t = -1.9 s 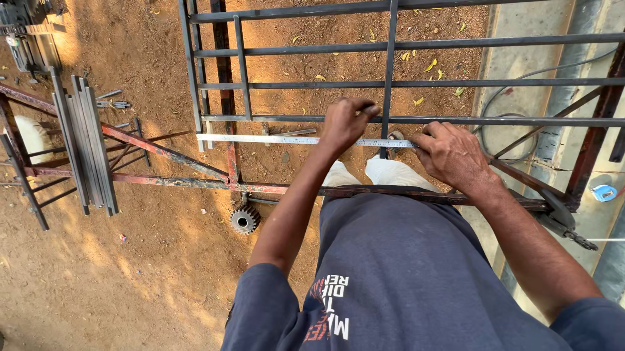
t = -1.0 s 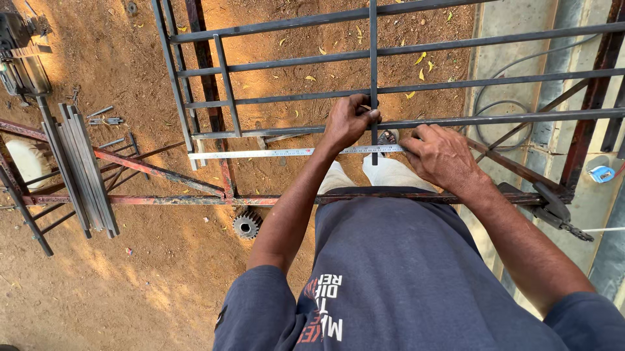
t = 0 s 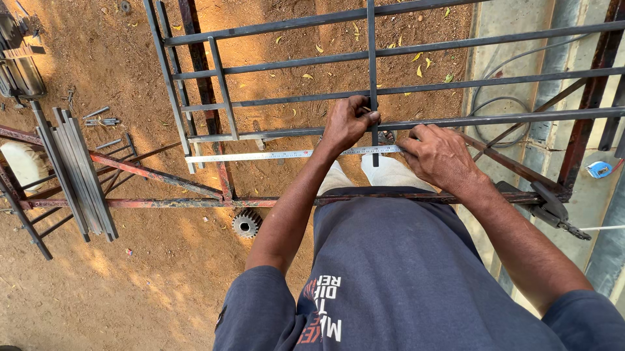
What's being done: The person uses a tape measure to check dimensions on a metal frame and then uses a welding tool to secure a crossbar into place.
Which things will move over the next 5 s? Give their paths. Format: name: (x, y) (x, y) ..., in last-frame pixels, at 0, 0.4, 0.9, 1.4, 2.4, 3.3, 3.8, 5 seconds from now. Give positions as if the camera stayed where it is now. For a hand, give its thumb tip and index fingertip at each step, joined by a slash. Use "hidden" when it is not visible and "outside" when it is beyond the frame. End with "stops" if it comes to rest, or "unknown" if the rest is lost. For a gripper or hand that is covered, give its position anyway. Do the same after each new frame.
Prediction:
tape measure: (296, 154) (293, 158) (290, 161) (289, 163) (284, 172) (282, 80) (273, 16) outside
dark square metal crossbar: (372, 70) (369, 74) (367, 78) (366, 79) (362, 88) (352, 76) (359, 73) (365, 50)
left hand: (375, 116)/(373, 109) (374, 119)/(371, 111) (370, 123)/(370, 117) (369, 125)/(370, 116) (354, 130)/(343, 120) (345, 129)/(338, 125) (359, 70)/(347, 62) (372, 65)/(361, 26)
right hand: (402, 157)/(402, 144) (400, 159)/(398, 147) (395, 163)/(396, 153) (392, 166)/(395, 154) (386, 178)/(388, 165) (388, 94)/(388, 79) (394, 17)/(395, 4) outside

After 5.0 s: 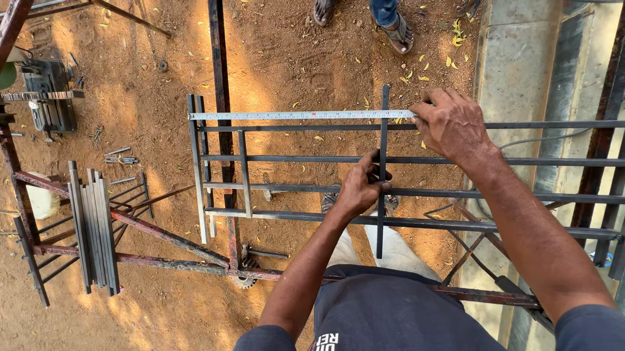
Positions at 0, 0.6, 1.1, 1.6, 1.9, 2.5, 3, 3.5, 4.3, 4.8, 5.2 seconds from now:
tape measure: (305, 115) (306, 114) (304, 113) (306, 112) (305, 116) (293, 223) (281, 295) stops
dark square metal crossbar: (382, 172) (384, 170) (383, 168) (383, 167) (383, 172) (359, 213) (343, 268) (354, 249) (358, 228) (356, 234) (356, 232)
left hand: (389, 186)/(379, 149) (389, 184)/(379, 148) (389, 183)/(380, 149) (390, 182)/(381, 150) (388, 187)/(379, 151) (350, 279)/(347, 265) (341, 345)/(339, 333) (333, 284)/(330, 269) (357, 264)/(356, 251) (357, 269)/(356, 259) (357, 268)/(356, 259)
right hand: (416, 120)/(413, 110) (418, 117)/(414, 108) (416, 117)/(413, 108) (419, 116)/(414, 107) (417, 120)/(413, 111) (400, 252)/(401, 239) (379, 326)/(380, 314) (376, 322)/(377, 310) (378, 317)/(377, 305) stops

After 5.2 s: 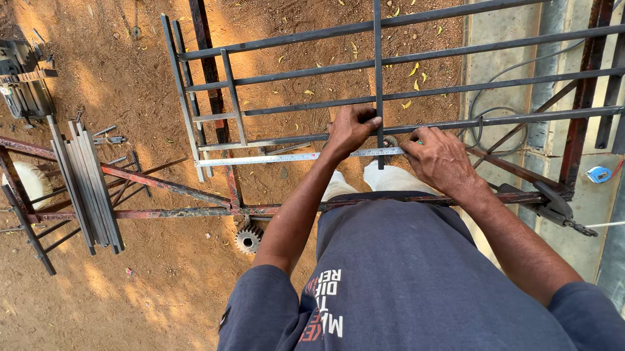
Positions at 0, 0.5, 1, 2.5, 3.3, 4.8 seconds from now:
tape measure: (303, 157) (302, 157) (302, 156) outside outside outside
dark square metal crossbar: (378, 78) (378, 77) (379, 78) (376, 55) (377, 63) (358, 85)
left hand: (380, 120)/(378, 117) (379, 121)/(376, 114) (379, 121)/(376, 117) (367, 35)/(358, 30) (377, 39)/(370, 37) (347, 5)/(340, 7)
right hand: (407, 155)/(404, 146) (408, 154)/(407, 145) (408, 154)/(404, 144) outside outside outside

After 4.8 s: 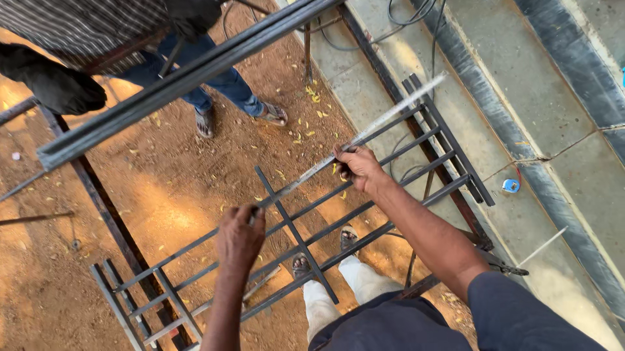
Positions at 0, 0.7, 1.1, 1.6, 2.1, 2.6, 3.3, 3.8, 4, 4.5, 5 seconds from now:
tape measure: (342, 151) (337, 139) (335, 139) (342, 143) (378, 243) (415, 266) (412, 268) (387, 271) (381, 286) outside outside
left hand: (260, 212)/(255, 212) (230, 201)/(225, 203) (231, 196)/(225, 199) (231, 204)/(226, 202) (287, 318)/(282, 314) outside outside outside/(330, 350) outside outside outside
right hand: (334, 148)/(336, 153) (322, 141)/(326, 151) (321, 142)/(323, 148) (326, 148)/(334, 155) (381, 256)/(381, 261) (407, 296)/(409, 303) (405, 297)/(406, 303) (416, 274)/(422, 278) (402, 305)/(411, 310) outside outside

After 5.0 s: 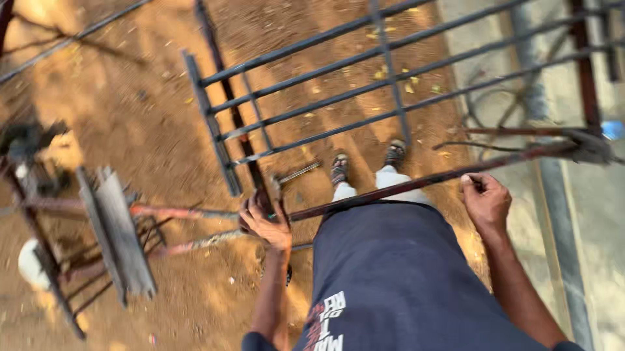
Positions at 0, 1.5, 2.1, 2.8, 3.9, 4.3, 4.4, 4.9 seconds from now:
tape measure: (256, 216) (274, 216) stops
black welding electrode holder with rod: (590, 146) (583, 152) (526, 84) (428, 64) (426, 66) stops
left hand: (280, 196)/(255, 191) (408, 63)/(398, 10) (392, 45)/(395, 23) (402, 37)/(394, 3) (411, 30)/(407, 24) (408, 30)/(408, 29) (408, 30)/(407, 28) (413, 27)/(409, 31)
right hand: (469, 178)/(473, 177) (606, 115)/(618, 139) outside/(586, 24) (460, 55)/outside (460, 55)/outside (460, 57)/outside (462, 55)/outside (463, 58)/outside

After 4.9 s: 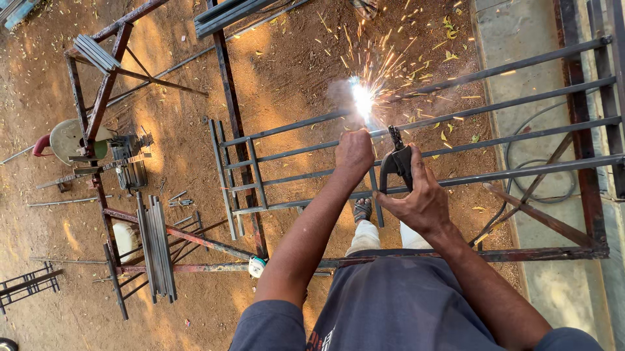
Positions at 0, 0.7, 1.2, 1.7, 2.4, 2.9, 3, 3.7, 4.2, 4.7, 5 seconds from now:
dark square metal crossbar: (369, 153) (368, 154) (359, 158) (355, 157) (351, 158) (350, 155) (350, 155) (350, 153) (346, 154) (346, 160) (345, 161)
black welding electrode holder with rod: (397, 164) (397, 167) (406, 205) (334, 285) (325, 275) (324, 273) (323, 273) (320, 271) (318, 272) (376, 313) (511, 323)
left hand: (366, 143)/(364, 144) (362, 144)/(365, 142) (356, 147)/(357, 144) (353, 144)/(353, 146) (351, 145)/(353, 145) (352, 144)/(354, 145) (354, 146)/(355, 145) (357, 143)/(355, 142) (347, 144)/(347, 142) (340, 151)/(342, 148) (338, 152)/(339, 145)
right hand: (377, 197)/(418, 145) (379, 199)/(417, 147) (370, 221)/(428, 196) (322, 295)/(345, 284) (314, 283)/(335, 272) (313, 282)/(335, 270) (312, 282)/(335, 270) (310, 280)/(331, 268) (313, 280)/(330, 270) (355, 316)/(388, 302) (489, 322)/(509, 328)

